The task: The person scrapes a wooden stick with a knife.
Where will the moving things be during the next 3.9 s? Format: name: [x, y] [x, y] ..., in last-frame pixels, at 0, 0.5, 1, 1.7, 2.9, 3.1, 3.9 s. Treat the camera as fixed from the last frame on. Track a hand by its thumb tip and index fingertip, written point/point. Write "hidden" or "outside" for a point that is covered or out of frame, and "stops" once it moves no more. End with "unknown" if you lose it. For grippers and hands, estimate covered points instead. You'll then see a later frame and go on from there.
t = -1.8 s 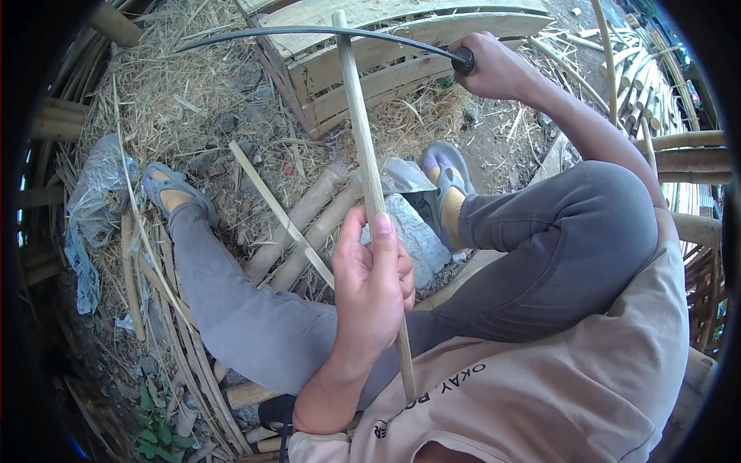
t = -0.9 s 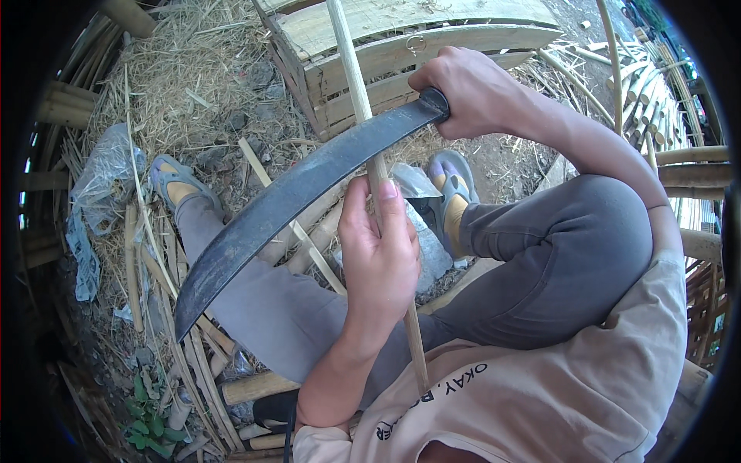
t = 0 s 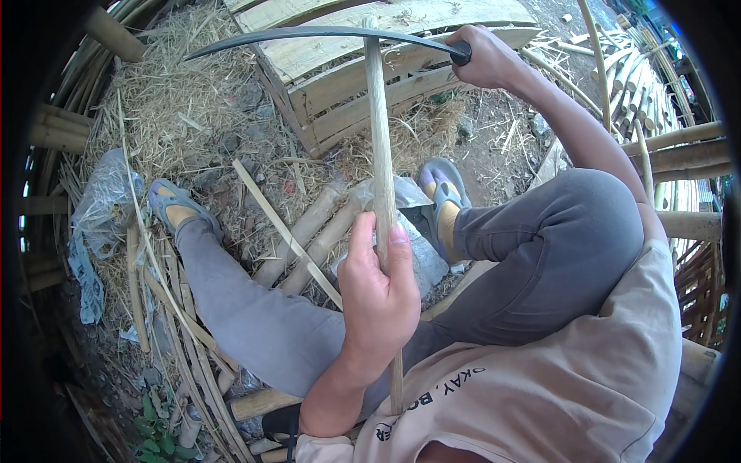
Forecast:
flat wooden stick: [384, 206] [368, 191] [363, 209] [353, 206] [368, 184] [374, 185] [378, 195]
long dark machete: [342, 31] [261, 103] [279, 141] [285, 111] [299, 45] [287, 64] outside
left hand: [398, 228]/[399, 231] [390, 212]/[389, 214] [385, 231]/[376, 231] [368, 243]/[364, 241] [382, 221]/[375, 217] [388, 222]/[380, 221] [391, 219]/[396, 231]
right hand: [459, 62]/[449, 49] [425, 97]/[420, 91] [423, 95]/[413, 84] [433, 70]/[429, 66] [448, 50]/[438, 37] [444, 56]/[428, 38] [486, 0]/[486, 2]

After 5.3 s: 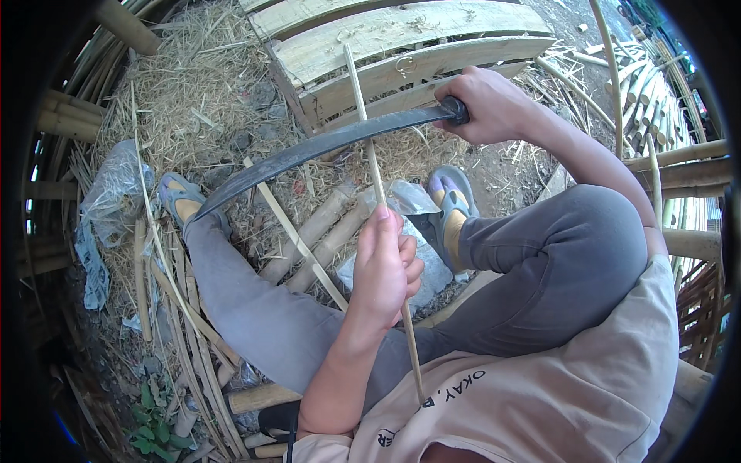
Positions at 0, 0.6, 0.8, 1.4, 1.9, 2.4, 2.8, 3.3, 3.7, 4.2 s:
flat wooden stick: [383, 211] [389, 211] [392, 208] [389, 209] [393, 213] [395, 213] [395, 210] [395, 213] stops
long dark machete: [330, 140] [320, 179] [325, 187] [336, 107] [359, 48] [313, 184] [306, 167] [330, 104] [325, 197] [335, 78]
left hand: [378, 203]/[403, 228] [387, 201]/[409, 227] [394, 203]/[411, 226] [395, 202]/[403, 220] [398, 206]/[409, 227] [401, 204]/[410, 224] [401, 202]/[412, 224] [406, 209]/[411, 231] [408, 204]/[413, 224] [402, 208]/[412, 230]
right hand: [444, 123]/[455, 113] [450, 132]/[440, 121] [452, 134]/[438, 120] [455, 107]/[443, 86] [467, 93]/[463, 85] [437, 133]/[426, 119] [443, 120]/[433, 108] [437, 121]/[454, 110] [441, 139]/[445, 129] [453, 100]/[444, 88]

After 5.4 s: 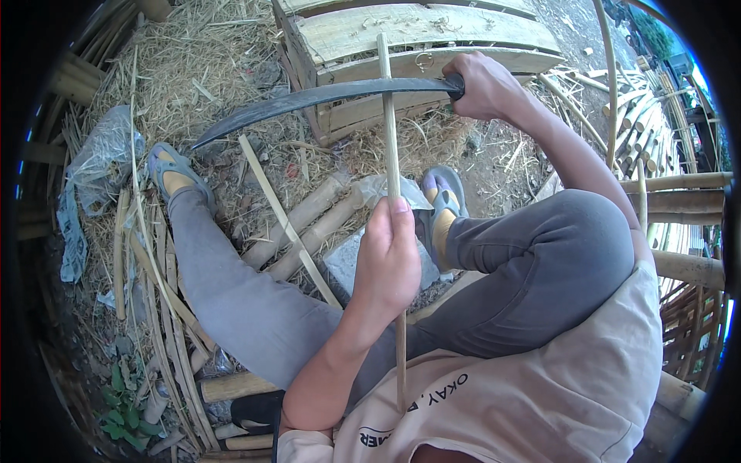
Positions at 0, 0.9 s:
flat wooden stick: [395, 208] [392, 191]
long dark machete: [333, 91] [334, 132]
right hand: [461, 98]/[451, 78] [482, 117]/[467, 97]

